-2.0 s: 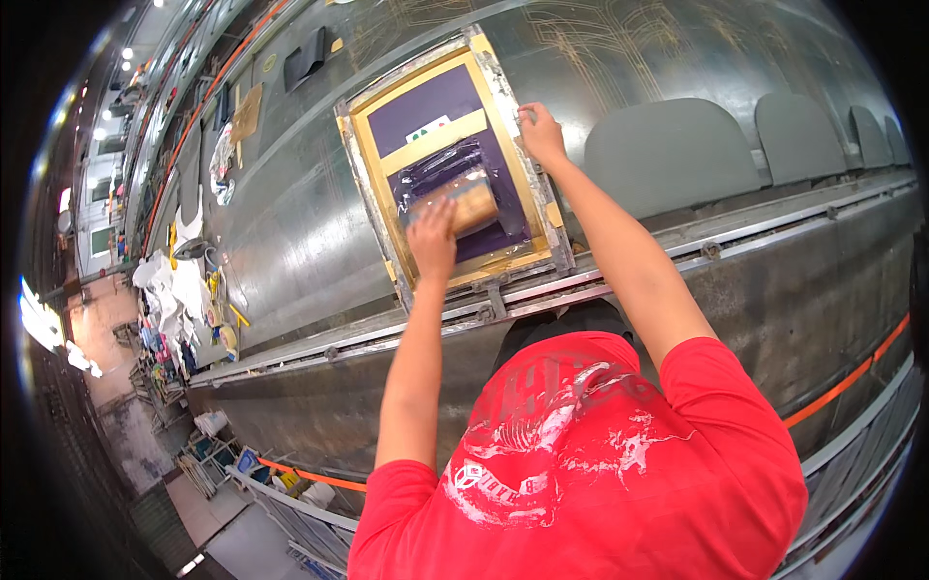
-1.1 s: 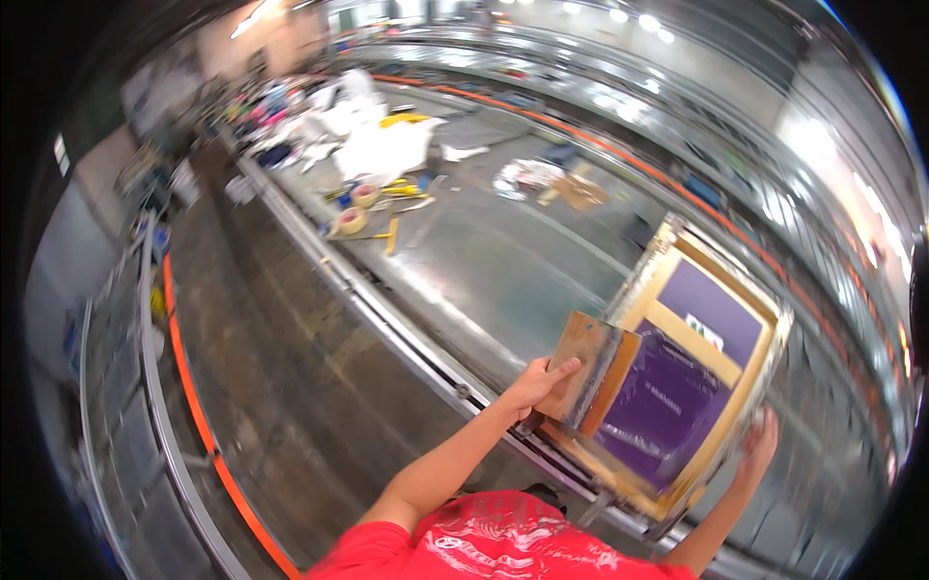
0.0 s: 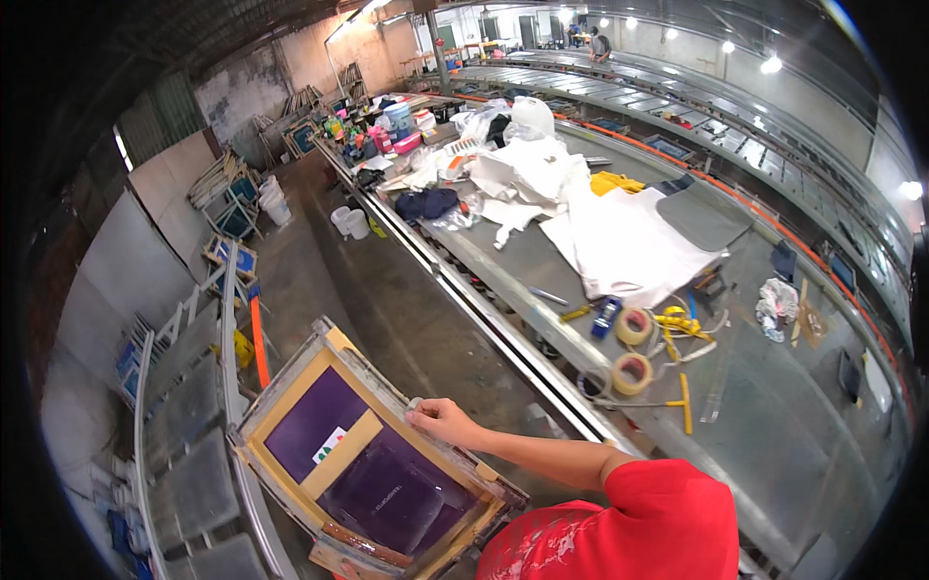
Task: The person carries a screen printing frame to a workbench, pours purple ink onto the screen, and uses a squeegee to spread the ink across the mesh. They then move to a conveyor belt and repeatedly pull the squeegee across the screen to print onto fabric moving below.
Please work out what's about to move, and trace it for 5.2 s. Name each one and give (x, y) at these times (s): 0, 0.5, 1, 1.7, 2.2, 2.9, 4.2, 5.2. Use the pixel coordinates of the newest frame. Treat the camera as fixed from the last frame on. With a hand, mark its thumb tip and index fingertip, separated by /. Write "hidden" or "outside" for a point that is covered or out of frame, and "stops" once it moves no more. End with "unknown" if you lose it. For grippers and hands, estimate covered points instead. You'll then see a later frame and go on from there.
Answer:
purple screen printing frame: (372, 464) (324, 330) (310, 275) (295, 231) (286, 204) (275, 194) (278, 170) (279, 158)
wooden squeegee: (356, 552) (276, 403) (278, 326) (265, 259) (261, 221) (255, 211) (261, 186) (265, 169)
left hand: (339, 550)/(342, 542) (270, 396)/(274, 400) (274, 317)/(276, 326) (263, 251)/(262, 261) (261, 222)/(258, 222) (252, 205)/(253, 213) (256, 183)/(258, 190) (262, 166)/(264, 173)
right hand: (410, 417)/(416, 431) (370, 297)/(371, 312) (336, 242)/(338, 251) (315, 207)/(316, 213) (302, 187)/(304, 191) (288, 179)/(289, 182) (288, 155)/(289, 158) (286, 145)/(287, 148)

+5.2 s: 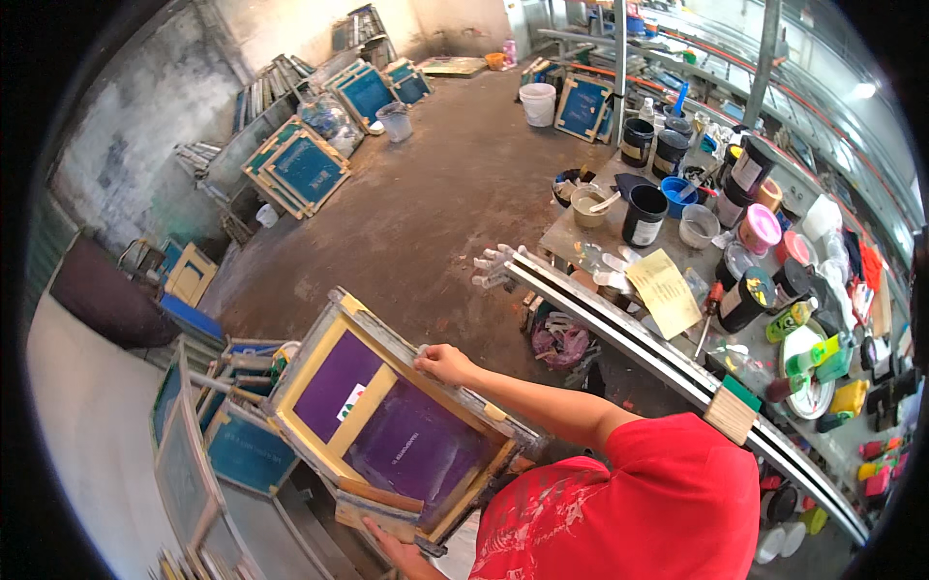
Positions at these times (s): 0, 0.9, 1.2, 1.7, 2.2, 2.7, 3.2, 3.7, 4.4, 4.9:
purple screen printing frame: (392, 420) (392, 192) (427, 148) (510, 132) (554, 136) (566, 137) (573, 137) (580, 140) stops
wooden squeegee: (377, 509) (339, 243) (370, 173) (467, 139) (526, 125) (543, 123) (555, 127) (561, 137) (542, 127) (558, 120)
clear plastic bottle with white cap: (646, 116) (646, 116) (646, 116) (646, 116) (646, 116) (646, 116) (646, 116) (646, 116) (645, 131) (596, 103)
left hand: (364, 521)/(375, 512) (328, 233)/(336, 247) (361, 163)/(368, 177) (460, 129)/(464, 143) (524, 115)/(525, 128) (544, 113)/(543, 125) (555, 117)/(554, 131) (563, 126)/(562, 142) (541, 118)/(541, 128) (552, 119)/(555, 122)
right hand: (416, 363)/(421, 369) (426, 174)/(428, 178) (463, 146)/(463, 150) (536, 143)/(536, 147) (577, 156)/(579, 162) (574, 163)/(575, 169) (584, 159)/(587, 164) (613, 167)/(624, 173) (663, 172)/(666, 188) (612, 143)/(622, 161)

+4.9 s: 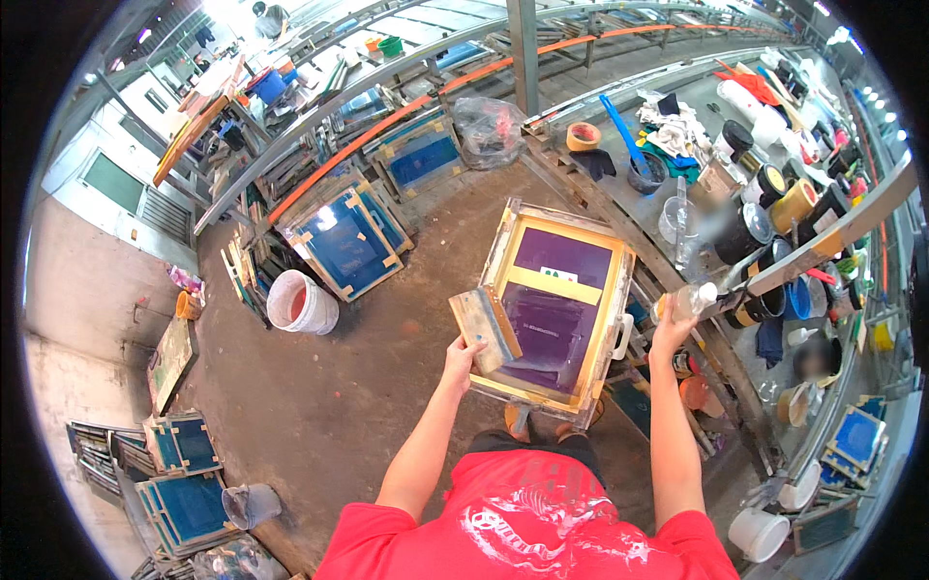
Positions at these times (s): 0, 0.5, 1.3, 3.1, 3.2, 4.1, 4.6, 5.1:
wooden squeegee: (485, 328) (483, 313) (517, 299) (516, 349) (512, 335) (526, 367) (537, 390) (500, 353)
clear plastic bottle with white cap: (682, 304) (627, 418) (631, 427) (615, 423) (616, 424) (623, 423) (619, 427) (616, 417)
left hand: (484, 341)/(481, 333) (481, 324)/(478, 319) (510, 317)/(508, 300) (496, 371)/(506, 356) (496, 357)/(501, 341) (497, 371)/(515, 355) (513, 397)/(534, 382) (485, 375)/(487, 362)
right hand: (671, 296)/(693, 300) (610, 420)/(632, 413) (607, 433)/(626, 428) (594, 430)/(614, 418) (595, 430)/(615, 419) (601, 428)/(619, 422) (597, 431)/(617, 424) (598, 424)/(626, 407)

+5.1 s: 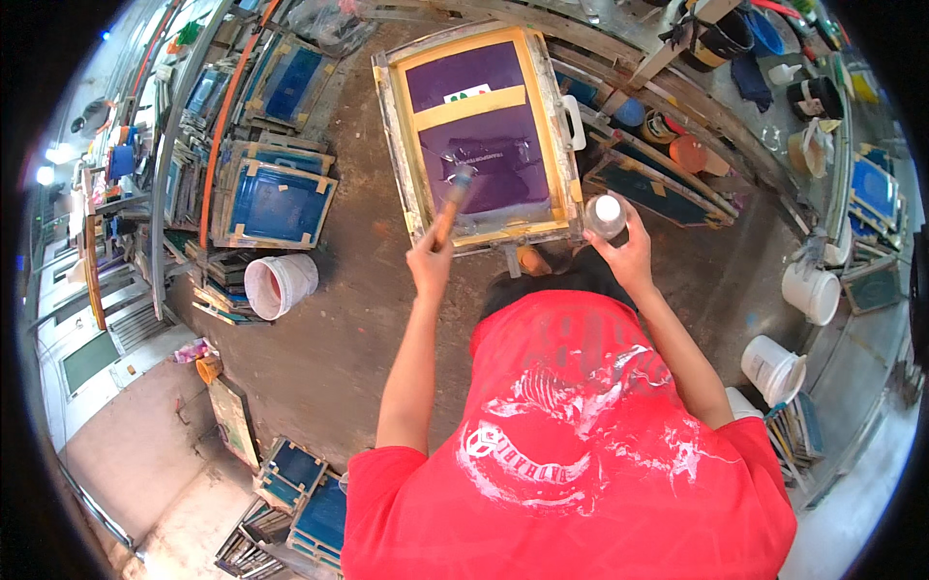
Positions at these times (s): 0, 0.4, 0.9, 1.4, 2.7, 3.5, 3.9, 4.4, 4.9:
wooden squeegee: (451, 207) (525, 173) (433, 190) (424, 193) (481, 186) (463, 186) (491, 181) (436, 195) (519, 170)
clear plastic bottle with white cap: (604, 217) (601, 204) (573, 205) (586, 197) (690, 172) (793, 116) stops
left hand: (450, 238)/(444, 224) (528, 200)/(522, 192) (443, 216)/(434, 212) (435, 219)/(430, 216) (489, 214)/(483, 211) (472, 210)/(458, 200) (495, 198)/(483, 190) (446, 207)/(434, 202) (525, 192)/(515, 182)
right hand: (591, 232)/(613, 199) (598, 227)/(609, 182) (594, 217)/(580, 185) (594, 213)/(585, 190) (671, 182)/(688, 158) (772, 103)/(806, 114) (698, 193)/(708, 184) (649, 258)/(653, 263) (623, 229)/(623, 225)

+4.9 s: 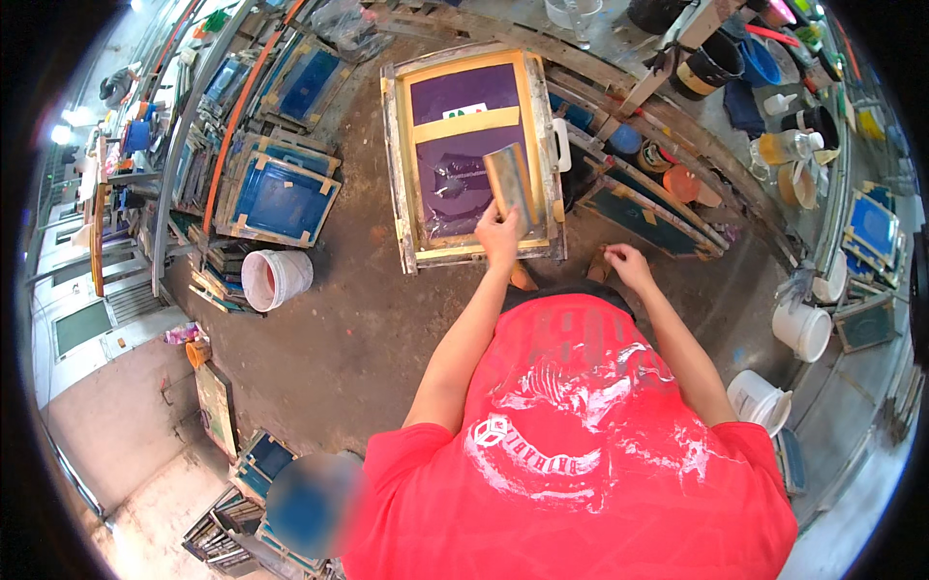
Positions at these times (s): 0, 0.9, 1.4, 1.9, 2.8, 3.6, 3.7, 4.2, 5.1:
purple screen printing frame: (472, 157) (472, 156) (466, 164) (264, 203) outside outside outside outside hidden
wooden squeegee: (511, 187) (432, 198) (409, 218) (246, 271) (216, 24) outside outside outside outside
left hand: (514, 210)/(506, 199) (432, 206)/(423, 212) (388, 216)/(401, 222) (231, 276)/(245, 272) (198, 34)/(213, 30) outside outside outside outside
right hand: (608, 255)/(610, 250) (561, 148)/(579, 128) (561, 151)/(559, 147) (342, 150)/(351, 135) outside outside outside outside outside

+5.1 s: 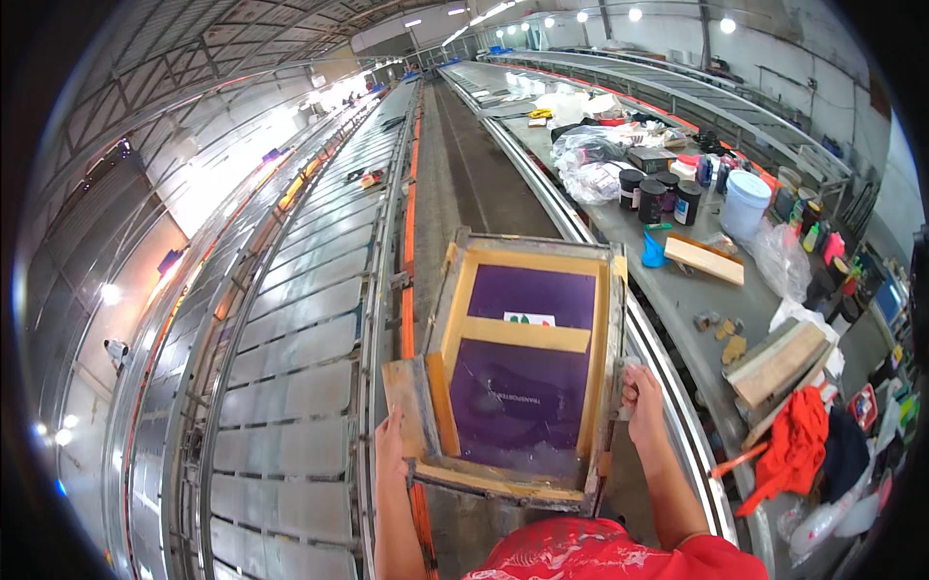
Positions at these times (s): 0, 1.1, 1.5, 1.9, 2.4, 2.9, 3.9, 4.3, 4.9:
purple screen printing frame: (520, 370) (453, 173) (434, 147) (413, 153) (427, 152) (427, 140) (421, 117) (422, 120) (444, 91)
wooden squeegee: (421, 407) (411, 202) (396, 173) (375, 173) (393, 148) (392, 139) (399, 113) (401, 116) (428, 92)
left hand: (391, 406)/(402, 415) (399, 195)/(402, 207) (387, 169)/(390, 177) (368, 168)/(370, 176) (387, 143)/(390, 150) (387, 134)/(387, 141) (397, 110)/(398, 114) (398, 112)/(398, 117) (425, 89)/(426, 93)
right hand: (627, 366)/(627, 373) (497, 167)/(498, 169) (463, 133)/(464, 135) (436, 143)/(439, 145) (452, 119)/(452, 120) (435, 73)/(432, 74) (437, 79)/(435, 80) (436, 97)/(438, 98) (447, 90)/(451, 92)

